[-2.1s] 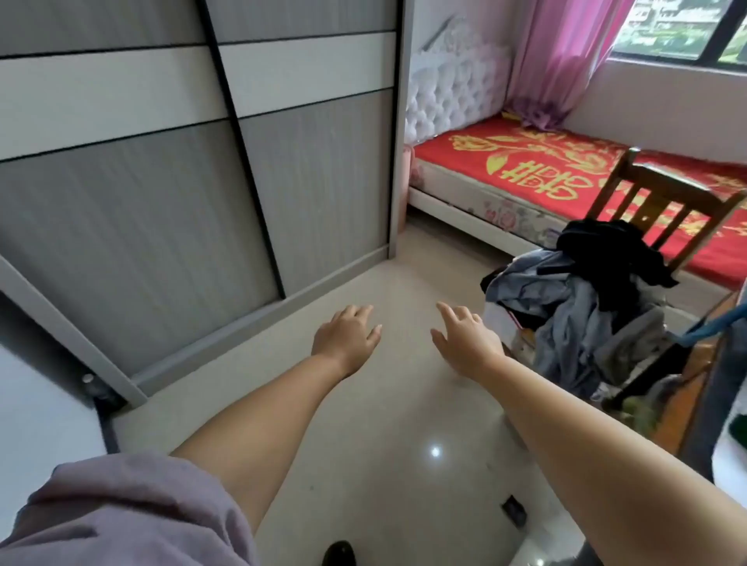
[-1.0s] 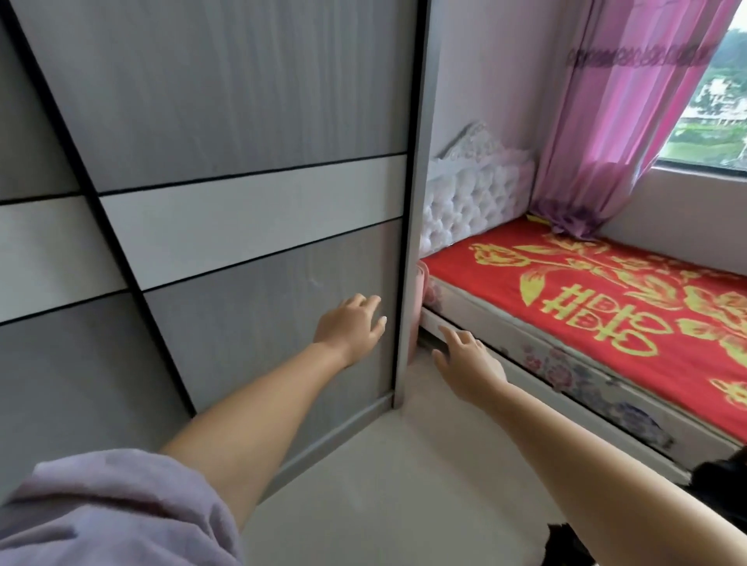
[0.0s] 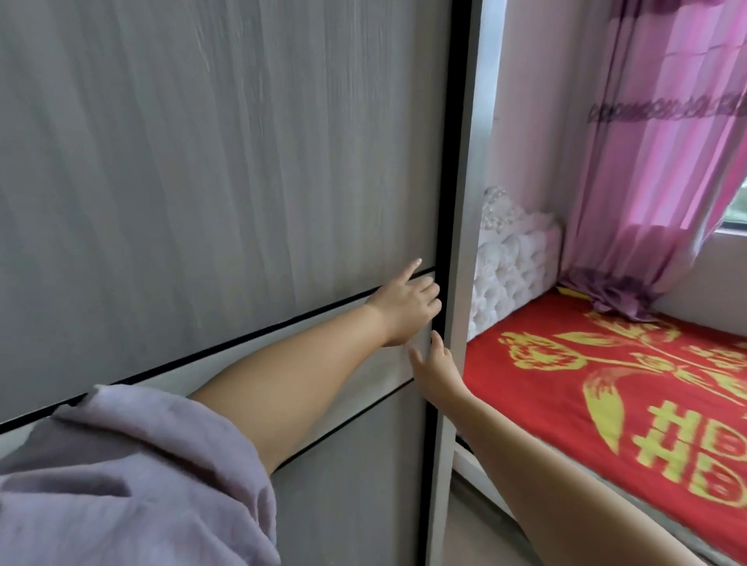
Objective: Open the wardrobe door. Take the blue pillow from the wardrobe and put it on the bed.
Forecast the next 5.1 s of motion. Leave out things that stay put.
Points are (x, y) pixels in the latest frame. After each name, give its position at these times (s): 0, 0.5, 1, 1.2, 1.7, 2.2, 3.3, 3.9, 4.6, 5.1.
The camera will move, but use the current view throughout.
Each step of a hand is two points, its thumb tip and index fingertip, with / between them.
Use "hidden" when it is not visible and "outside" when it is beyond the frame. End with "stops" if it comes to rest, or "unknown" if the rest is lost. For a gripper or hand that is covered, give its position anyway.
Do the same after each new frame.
gray sliding wardrobe door with white stripe: (239, 298) (264, 285) (233, 308) (172, 340) outside hidden hidden hidden hidden hidden
blue pillow: hidden hidden hidden hidden (266, 540) (266, 540) (266, 540) (266, 540) (266, 540) (257, 560)
left hand: (418, 310)/(430, 295) (429, 295)/(442, 280) (409, 296)/(420, 282) (376, 305)/(385, 295) (191, 380)/(199, 383) outside outside outside/(233, 564) (219, 506)/(206, 490) (209, 548)/(196, 531)
right hand: (410, 352)/(432, 331) (407, 344)/(433, 318) (407, 347)/(420, 334) (376, 362)/(388, 346) (221, 442)/(244, 445) outside outside (312, 534)/(310, 514) (275, 492)/(274, 473) (273, 500)/(272, 477)

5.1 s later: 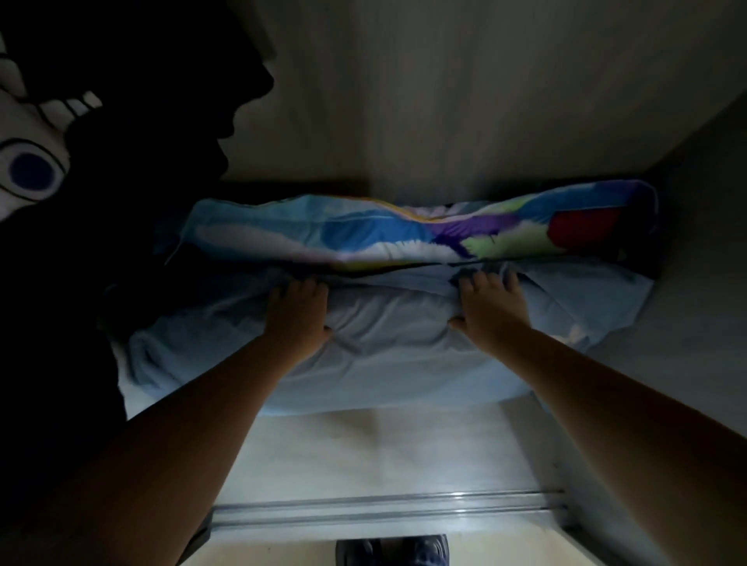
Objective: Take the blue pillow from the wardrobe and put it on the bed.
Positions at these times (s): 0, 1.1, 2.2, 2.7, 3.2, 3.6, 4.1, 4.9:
blue pillow: (391, 338) outside hidden hidden hidden hidden hidden hidden
left hand: (330, 328)/(319, 287) outside unknown

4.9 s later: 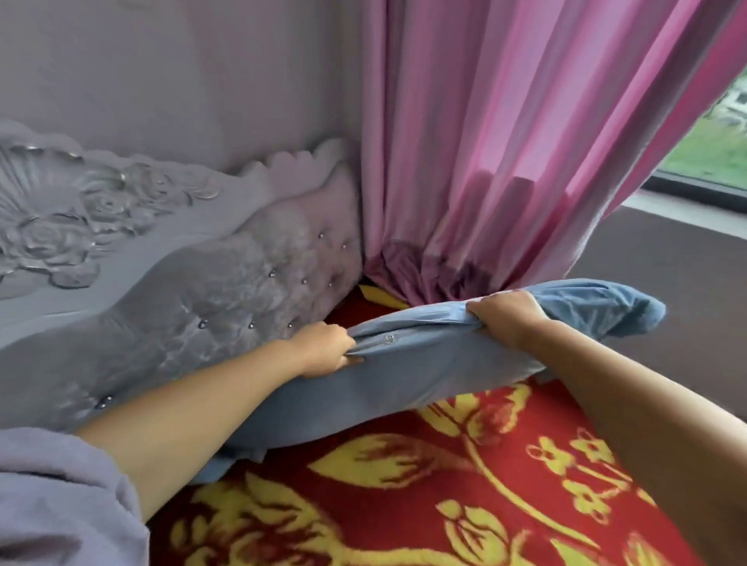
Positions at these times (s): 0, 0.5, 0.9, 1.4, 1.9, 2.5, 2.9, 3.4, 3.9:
blue pillow: (414, 368) (420, 324) (378, 338) (373, 343) (392, 337) (386, 346) stops
left hand: (360, 358)/(342, 353) (368, 303)/(351, 315) (332, 341)/(315, 328) (291, 373)/(255, 406) (319, 379)/(300, 394) (299, 292)/(296, 283) (324, 237)/(319, 225) (467, 324)/(456, 303) (386, 399)/(364, 376)
right hand: (479, 315)/(475, 316) (420, 253)/(419, 245) (408, 337)/(400, 316) (424, 336)/(430, 337) (443, 340)/(445, 349) (382, 263)/(381, 252) (407, 226)/(405, 207) (532, 323)/(525, 292) (471, 385)/(460, 344)

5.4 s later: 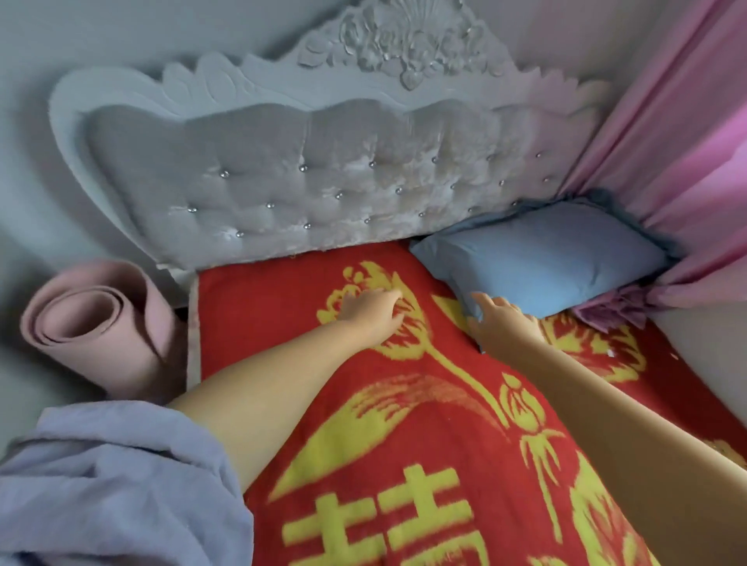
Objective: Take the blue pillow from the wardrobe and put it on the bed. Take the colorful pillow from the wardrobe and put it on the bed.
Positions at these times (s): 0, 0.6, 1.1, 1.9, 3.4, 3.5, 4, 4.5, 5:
left hand: (401, 309)/(399, 296) (131, 320)/(142, 301) (92, 379)/(111, 350) outside outside outside outside outside outside
right hand: (471, 316)/(471, 295) (227, 321)/(245, 301) (181, 409)/(209, 378) outside outside outside outside outside outside

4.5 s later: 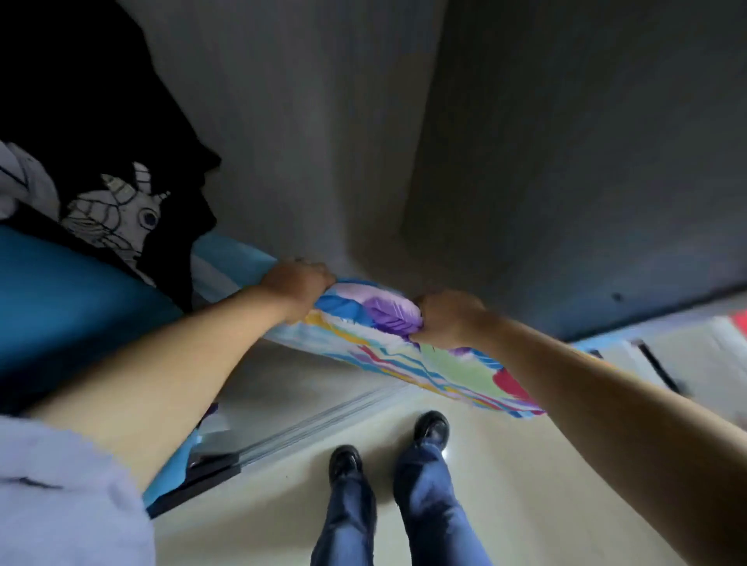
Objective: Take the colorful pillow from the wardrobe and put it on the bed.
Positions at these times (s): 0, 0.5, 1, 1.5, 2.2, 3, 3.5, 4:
colorful patterned pillow: (373, 336) outside outside outside outside outside outside outside
left hand: (312, 296)/(327, 284) (604, 440)/(606, 419) outside outside outside outside (724, 113)/(721, 102) (691, 130)/(673, 118)
right hand: (407, 334)/(413, 321) outside outside outside outside outside outside outside

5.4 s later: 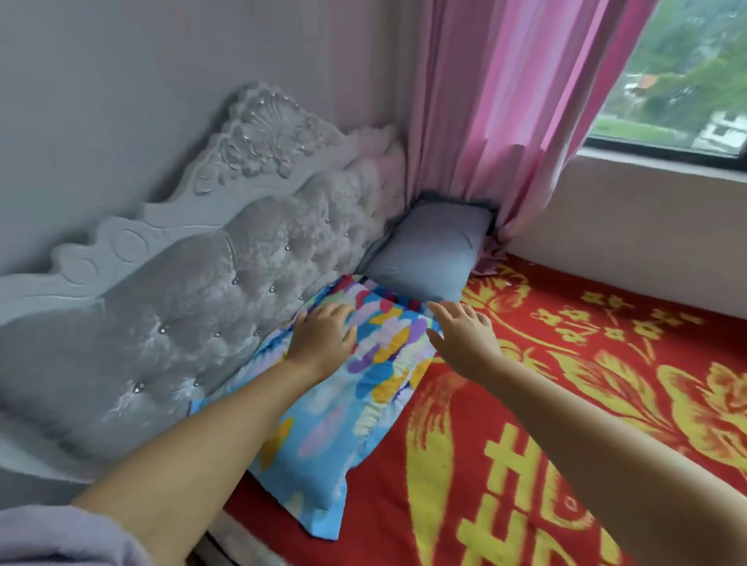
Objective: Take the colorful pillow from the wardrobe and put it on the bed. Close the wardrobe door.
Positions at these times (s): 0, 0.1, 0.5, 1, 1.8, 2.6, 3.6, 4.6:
left hand: (352, 326)/(351, 307) (329, 333)/(328, 312) outside/(174, 519) unknown
right hand: (426, 327)/(427, 300) (414, 325)/(413, 296) (337, 463)/(327, 417) outside unknown

